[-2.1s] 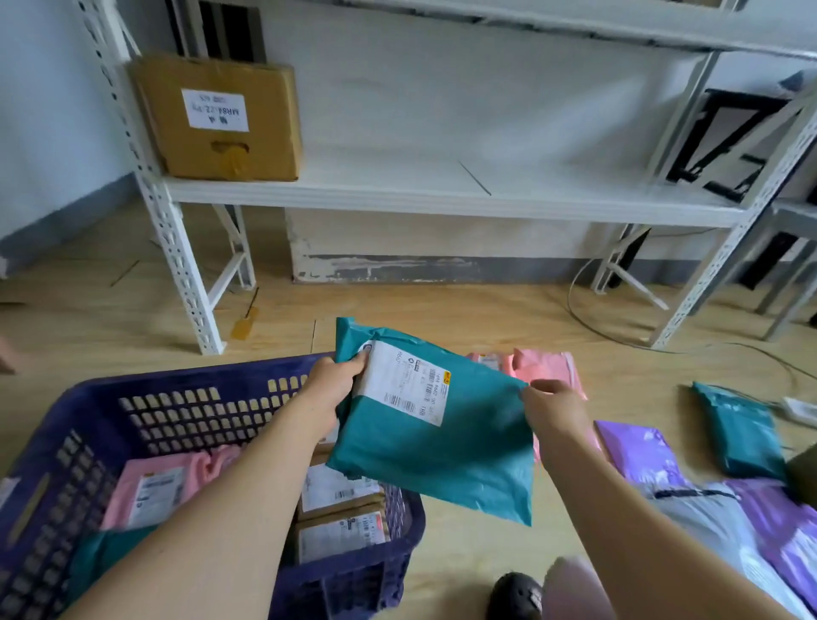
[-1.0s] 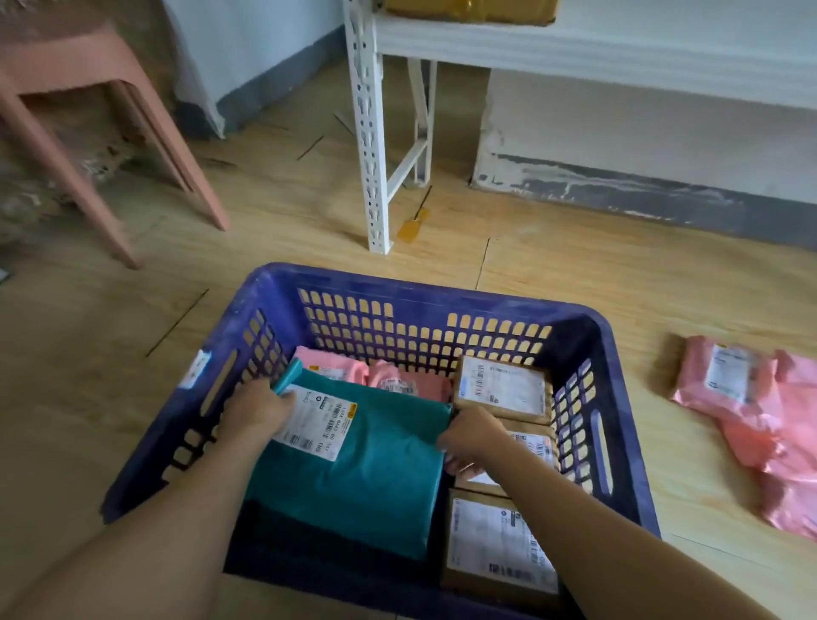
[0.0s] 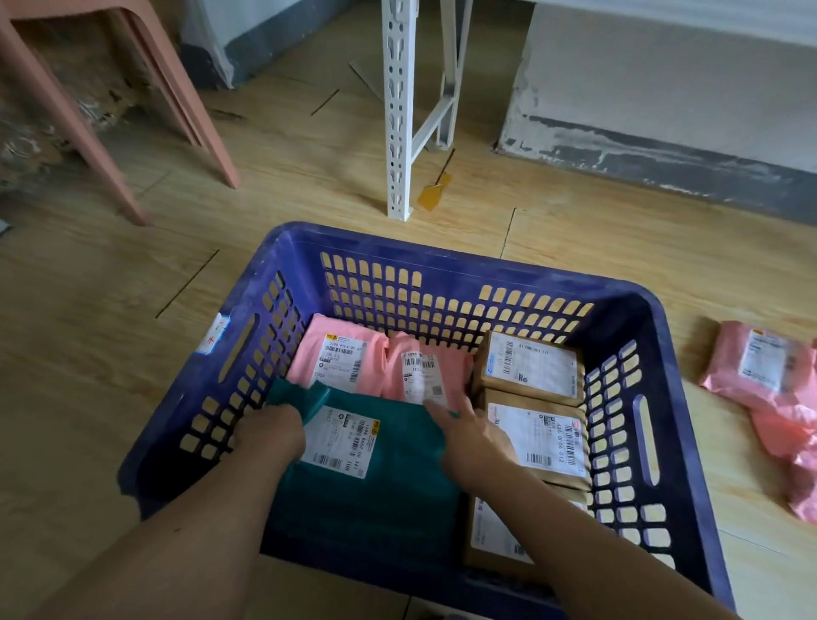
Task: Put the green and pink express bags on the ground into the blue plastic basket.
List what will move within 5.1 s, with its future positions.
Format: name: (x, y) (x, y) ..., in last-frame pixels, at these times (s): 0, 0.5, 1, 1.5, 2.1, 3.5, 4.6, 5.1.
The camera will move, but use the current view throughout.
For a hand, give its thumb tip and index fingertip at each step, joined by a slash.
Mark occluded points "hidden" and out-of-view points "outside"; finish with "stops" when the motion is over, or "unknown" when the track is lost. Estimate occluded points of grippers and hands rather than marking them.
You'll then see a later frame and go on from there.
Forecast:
pink express bag with white label: (804, 483) (804, 483) (804, 483) (804, 483) (804, 483) outside (438, 314) (357, 346)
left hand: (285, 447)/(278, 419) (351, 401)/(361, 357) (718, 389)/(702, 352) outside outside outside/(760, 351) (418, 284)/(395, 291) (347, 329)/(298, 305)
right hand: (448, 451)/(424, 401) (509, 426)/(483, 401) (782, 414)/(742, 391) outside outside/(806, 451) outside (525, 307)/(524, 308) (416, 334)/(412, 299)

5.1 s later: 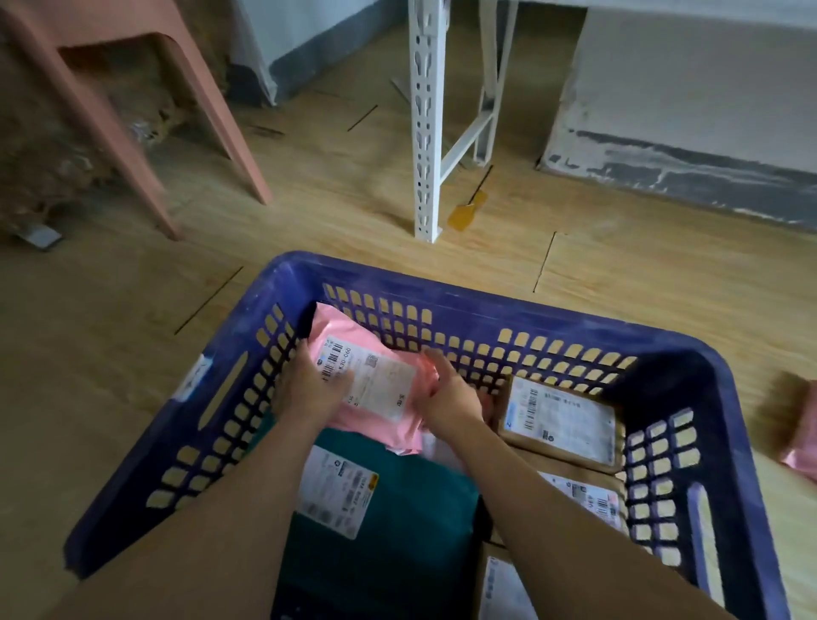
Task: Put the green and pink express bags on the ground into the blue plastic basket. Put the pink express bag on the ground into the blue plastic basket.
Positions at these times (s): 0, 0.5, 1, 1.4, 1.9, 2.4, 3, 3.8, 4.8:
pink express bag with white label: (368, 380) (361, 396) (362, 400) (366, 397) (329, 377) stops
pink express bag with yellow-marked label: (804, 435) (804, 435) (804, 435) (804, 435) (804, 435) (804, 435) (804, 435) (804, 435) outside
left hand: (347, 371)/(300, 340) (351, 416)/(341, 367) (355, 425)/(346, 381) (357, 392)/(357, 350) (474, 357)/(488, 330) (770, 374)/(786, 349) outside outside outside
right hand: (423, 382)/(423, 341) (407, 421)/(403, 384) (403, 437)/(397, 395) (463, 391)/(442, 379) (563, 393)/(530, 378) outside/(793, 421) outside outside outside

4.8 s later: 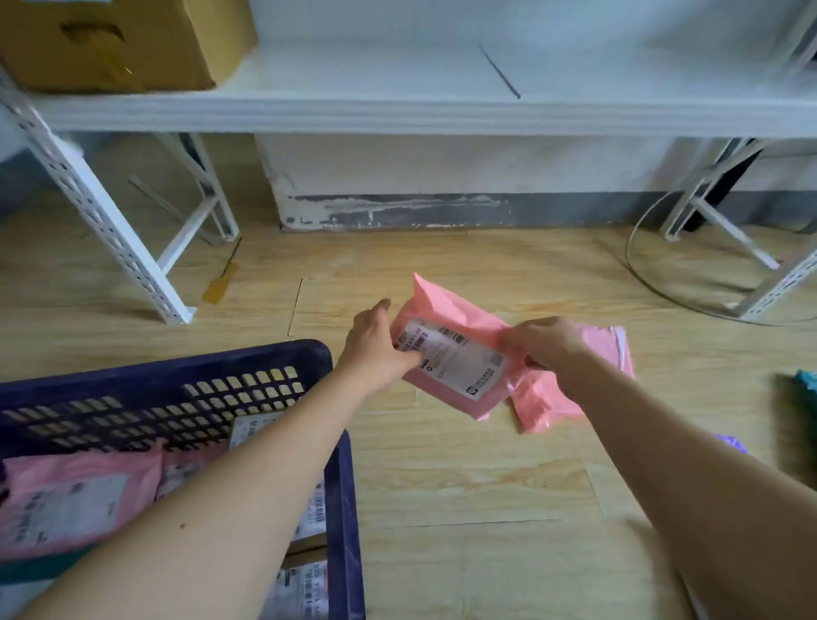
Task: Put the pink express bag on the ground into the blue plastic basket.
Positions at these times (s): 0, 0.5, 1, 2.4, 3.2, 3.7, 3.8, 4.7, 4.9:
pink express bag with yellow-marked label: (456, 352) (309, 350) (190, 427) (160, 489) stops
left hand: (420, 352)/(387, 292) (251, 311)/(241, 320) (125, 401)/(128, 420) (126, 520)/(118, 437) (137, 537)/(143, 458) (99, 484)/(99, 461) (101, 456)/(105, 446) (471, 397)/(470, 402) (560, 432)/(555, 436)
right hand: (498, 340)/(501, 343) (354, 313)/(346, 326) (202, 370)/(213, 385) (177, 511)/(149, 447) (187, 508)/(185, 450) (171, 450)/(171, 425) (179, 439)/(182, 413) (528, 460)/(512, 410) (642, 495)/(621, 449)

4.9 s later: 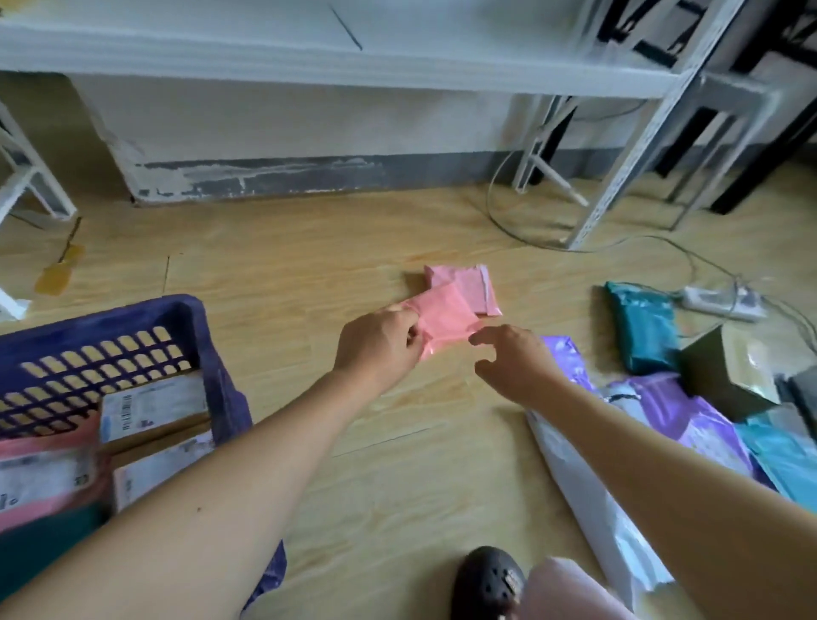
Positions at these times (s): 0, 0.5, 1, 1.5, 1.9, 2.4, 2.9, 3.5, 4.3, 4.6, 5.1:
salmon pink express bag: (440, 314) (440, 314) (440, 314) (440, 314) (440, 314) (430, 325) (410, 312) (390, 294) (380, 292) (373, 295) (326, 292)
pink express bag with white seal strip: (468, 286) (468, 286) (468, 286) (468, 286) (468, 286) (468, 286) (468, 286) (462, 309) (449, 355) (446, 364) (422, 342)
left hand: (417, 325)/(416, 332) (492, 376)/(495, 373) (535, 401)/(536, 387) (451, 361)/(451, 332) (434, 348)/(432, 320) (432, 351)/(411, 317) (393, 316)/(396, 310) (383, 310)/(378, 315) (371, 329)/(369, 319) (362, 334)/(357, 323) (298, 296)/(293, 283)
right hand: (480, 361)/(467, 335) (562, 407)/(547, 394) (581, 422)/(565, 410) (509, 371)/(501, 352) (475, 341)/(473, 318) (457, 331)/(461, 329) (446, 297)/(450, 292) (431, 312)/(435, 282) (443, 364)/(429, 345) (420, 369)/(433, 360) (435, 301)/(451, 308)

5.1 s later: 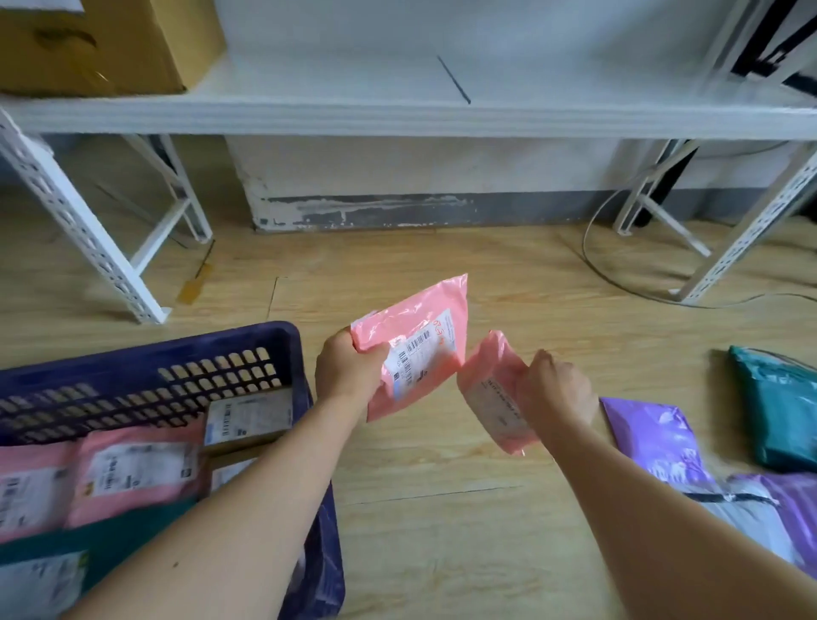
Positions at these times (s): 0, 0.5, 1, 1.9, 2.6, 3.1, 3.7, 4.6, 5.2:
salmon pink express bag: (414, 345) (301, 341) (172, 372) outside outside stops
pink express bag with white seal strip: (500, 392) (455, 361) (310, 312) (134, 458) (157, 562) (180, 524) (172, 537) (170, 578) (170, 578)
left hand: (385, 343)/(381, 328) (237, 316)/(233, 316) (147, 370)/(142, 356) outside outside outside (16, 558)/(48, 547) (9, 593)/(18, 494) (8, 561)/(18, 536)
right hand: (523, 360)/(540, 369) (499, 329)/(510, 340) (307, 316)/(329, 312) (75, 397)/(94, 347) (65, 517)/(77, 519) (132, 452)/(136, 452) (164, 449)/(177, 451) (106, 570)/(95, 519) (122, 554)/(107, 484)

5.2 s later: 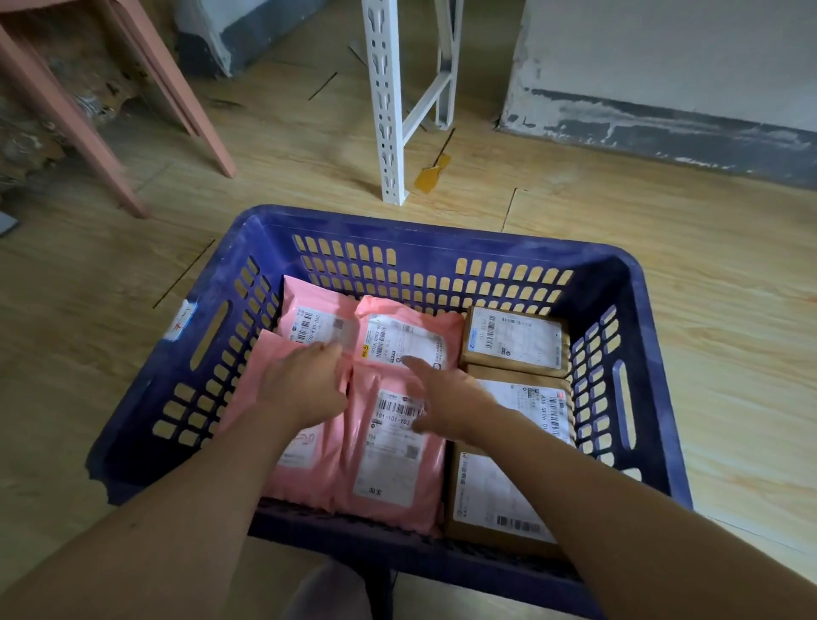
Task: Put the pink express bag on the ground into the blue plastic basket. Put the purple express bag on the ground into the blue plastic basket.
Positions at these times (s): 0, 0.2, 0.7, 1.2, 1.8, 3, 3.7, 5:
left hand: (333, 388)/(340, 370) (398, 352)/(399, 348) (659, 333)/(672, 335) outside outside outside outside outside
right hand: (412, 425)/(401, 354) (459, 385)/(444, 354) (747, 409)/(707, 372) outside outside outside outside outside

